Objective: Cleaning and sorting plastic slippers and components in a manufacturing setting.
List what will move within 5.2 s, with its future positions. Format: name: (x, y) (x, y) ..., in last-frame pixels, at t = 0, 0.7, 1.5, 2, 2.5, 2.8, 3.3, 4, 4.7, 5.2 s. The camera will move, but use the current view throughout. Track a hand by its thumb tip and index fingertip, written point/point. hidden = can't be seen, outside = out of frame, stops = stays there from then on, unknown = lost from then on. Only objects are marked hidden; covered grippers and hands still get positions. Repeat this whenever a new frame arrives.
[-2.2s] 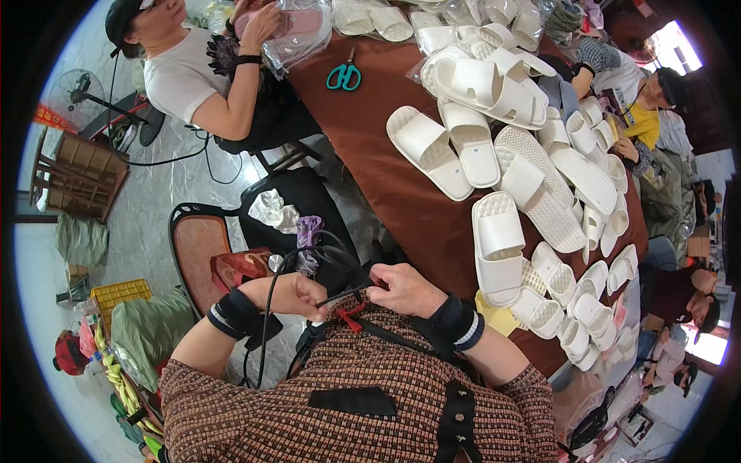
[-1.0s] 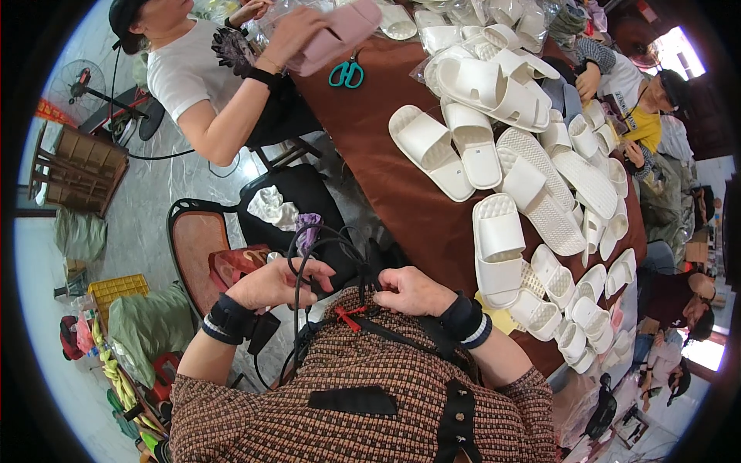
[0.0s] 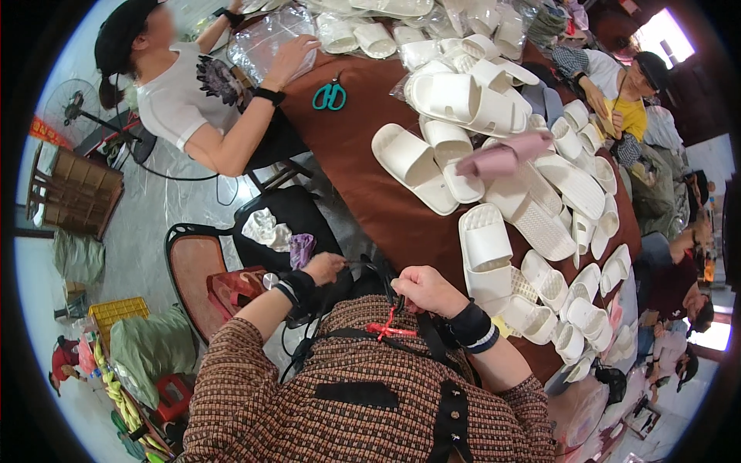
white slide slipper: (490, 278) (490, 278) (490, 278) (490, 278) (490, 278) (490, 278) (490, 278) (486, 284) (517, 277) (517, 277)
white slide slipper: (484, 237) (484, 237) (484, 237) (484, 237) (484, 237) (484, 237) (484, 237) (477, 241) (501, 231) (498, 221)
left hand: (341, 267)/(344, 265) (365, 143)/(371, 152) (571, 14)/(576, 25) (423, 304)/(420, 302) (446, 286)/(444, 283) (455, 260)/(455, 260) (456, 245)/(455, 236) (461, 241)/(459, 238) (494, 223)/(480, 227) (485, 212)/(475, 216)
right hand: (394, 282)/(400, 294) (414, 274)/(404, 261) (460, 261)/(455, 248) (496, 311)/(492, 302) (498, 282)/(493, 273) (497, 296)/(494, 286) (508, 306)/(506, 299) (494, 310)/(489, 307) (527, 306)/(523, 298) (538, 309)/(534, 305)

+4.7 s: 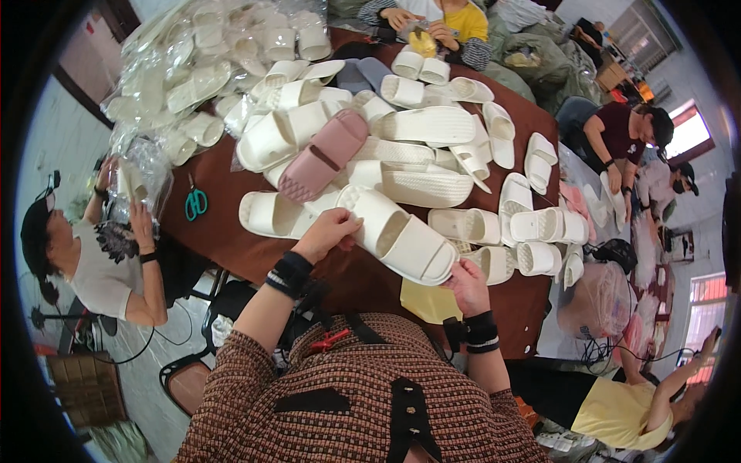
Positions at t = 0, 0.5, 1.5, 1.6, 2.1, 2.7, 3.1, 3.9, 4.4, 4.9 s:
white slide slipper: (417, 248) (425, 244) (435, 253) (432, 252) (419, 243) (389, 188) (364, 132) (382, 119) (403, 180) (416, 187)
left hand: (360, 219)/(355, 229) (349, 215)/(345, 224) (374, 247)/(387, 248) (375, 252)/(393, 257) (359, 250)/(413, 264) (342, 195)/(394, 202) (360, 154)/(386, 149) (391, 182)/(382, 157) (345, 201)/(400, 209) (357, 214)/(396, 220)
right hand: (454, 262)/(446, 257) (470, 255)/(463, 254) (480, 199)/(473, 199) (481, 196)/(472, 196) (478, 189)/(481, 180) (400, 253)/(400, 244) (360, 284)/(363, 262) (352, 280)/(355, 274) (407, 238)/(411, 225) (407, 242)/(405, 230)

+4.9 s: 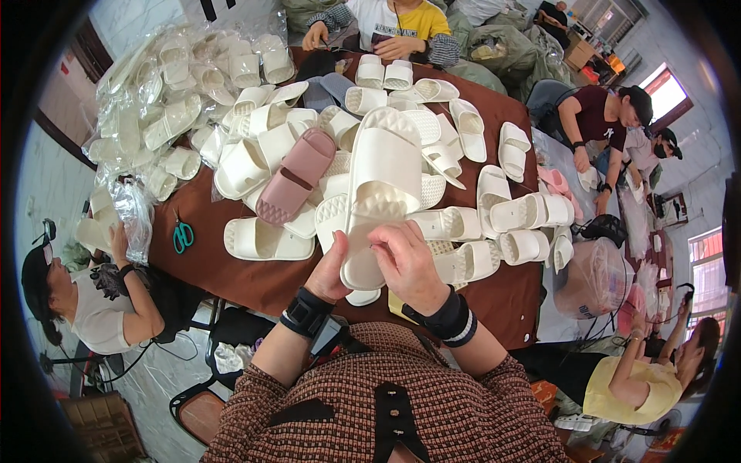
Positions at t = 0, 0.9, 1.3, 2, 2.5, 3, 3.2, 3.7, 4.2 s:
white slide slipper: (382, 194) (385, 199) (392, 201) (380, 203) (378, 203) (366, 199) (366, 194) (359, 192) (395, 227)
left hand: (331, 228)/(372, 229) (338, 229)/(379, 233) (343, 237)/(379, 235) (325, 233)/(380, 237) (325, 233)/(375, 233) (322, 225)/(379, 217) (323, 220)/(376, 213) (314, 218)/(368, 210) (371, 252)/(392, 250)
right hand: (380, 249)/(376, 238) (385, 250)/(386, 238) (388, 253)/(383, 241) (395, 259)/(393, 244) (394, 256)/(393, 246) (399, 272)/(391, 259) (390, 278)/(384, 263) (392, 281)/(376, 265) (412, 248)/(405, 234)

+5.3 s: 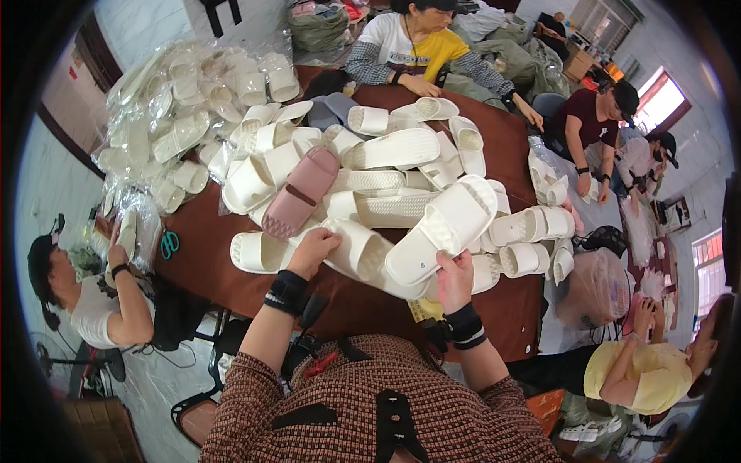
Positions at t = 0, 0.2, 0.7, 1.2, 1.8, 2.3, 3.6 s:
white slide slipper: (442, 229) (446, 227) (452, 221) (449, 233) (451, 244) (447, 253) (473, 281)
white slide slipper: (365, 255) (368, 245) (383, 236) (390, 240) (398, 247) (390, 241) (451, 287)
left hand: (339, 238)/(338, 243) (351, 232)/(352, 239) (354, 233)/(357, 236) (335, 235)/(337, 237) (342, 250)/(344, 238) (314, 219)/(339, 216) (433, 291)/(439, 277)
right hand: (440, 251)/(445, 238) (433, 248)/(443, 237) (421, 247)/(420, 234) (481, 228)/(478, 215) (473, 244)/(465, 235) (464, 261)/(457, 247) (536, 206)/(529, 202)

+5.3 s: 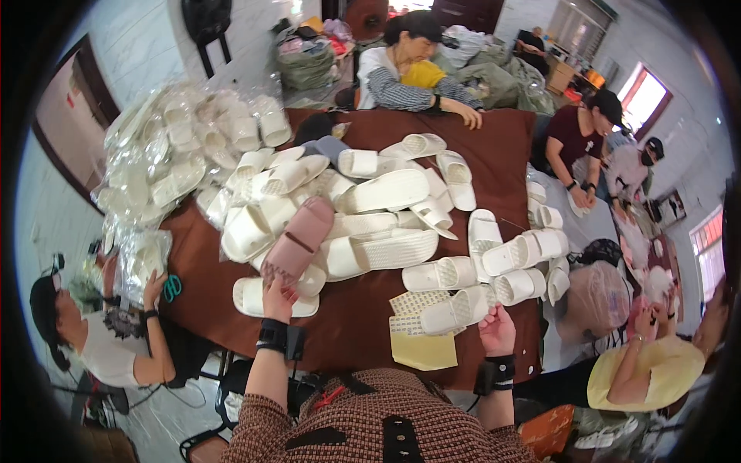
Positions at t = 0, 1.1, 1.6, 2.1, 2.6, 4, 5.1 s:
white slide slipper: (469, 307) (475, 322) stops
pink slide slipper: (308, 226) (408, 270) (416, 284) (436, 293) (464, 281) (420, 293) (402, 260)
pink slide slipper: (287, 260) (350, 281) (358, 292) (350, 296) (333, 306) (348, 306) (348, 306)
left hand: (277, 275)/(279, 277) (322, 285)/(328, 274) (327, 291)/(334, 277) (302, 284)/(309, 273) (283, 273)/(290, 268) (379, 295)/(403, 302) (363, 281)/(393, 282)
right hand: (502, 305)/(499, 304) (466, 282)/(448, 273) (450, 285)/(442, 281) (475, 288)/(471, 280) (513, 277)/(503, 269) (467, 252)/(456, 249) (400, 305)/(401, 297)

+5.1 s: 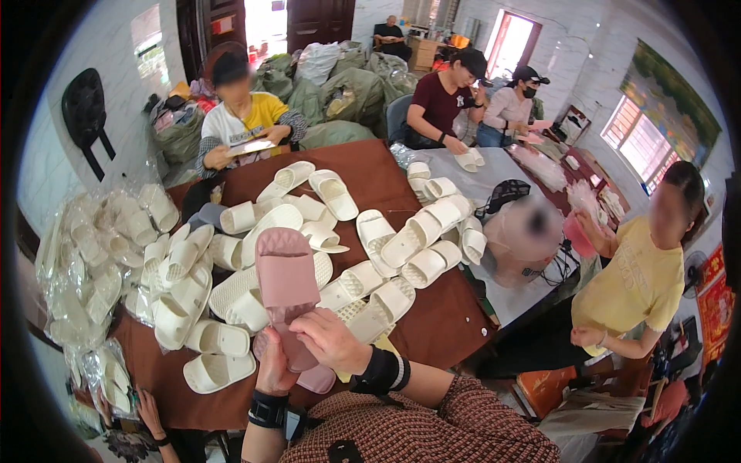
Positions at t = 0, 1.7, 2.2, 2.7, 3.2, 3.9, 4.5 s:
pink slide slipper: (288, 295) (297, 296) (292, 294) (296, 292) (298, 294) (313, 327) (334, 336)
pink slide slipper: (313, 376) (313, 376) (313, 376) (313, 376) (313, 376) (313, 376) (292, 359)
left hand: (264, 327)/(295, 317) (273, 327)/(306, 316) (268, 324)/(301, 312) (271, 323)/(304, 313) (275, 322)/(307, 313) (279, 341)/(301, 330) (271, 353)/(269, 350)
right hand: (302, 335)/(296, 328) (313, 334)/(307, 326) (315, 337)/(309, 326) (306, 333)/(298, 325) (305, 330)/(305, 317) (345, 292)/(341, 290) (365, 325)/(365, 320)

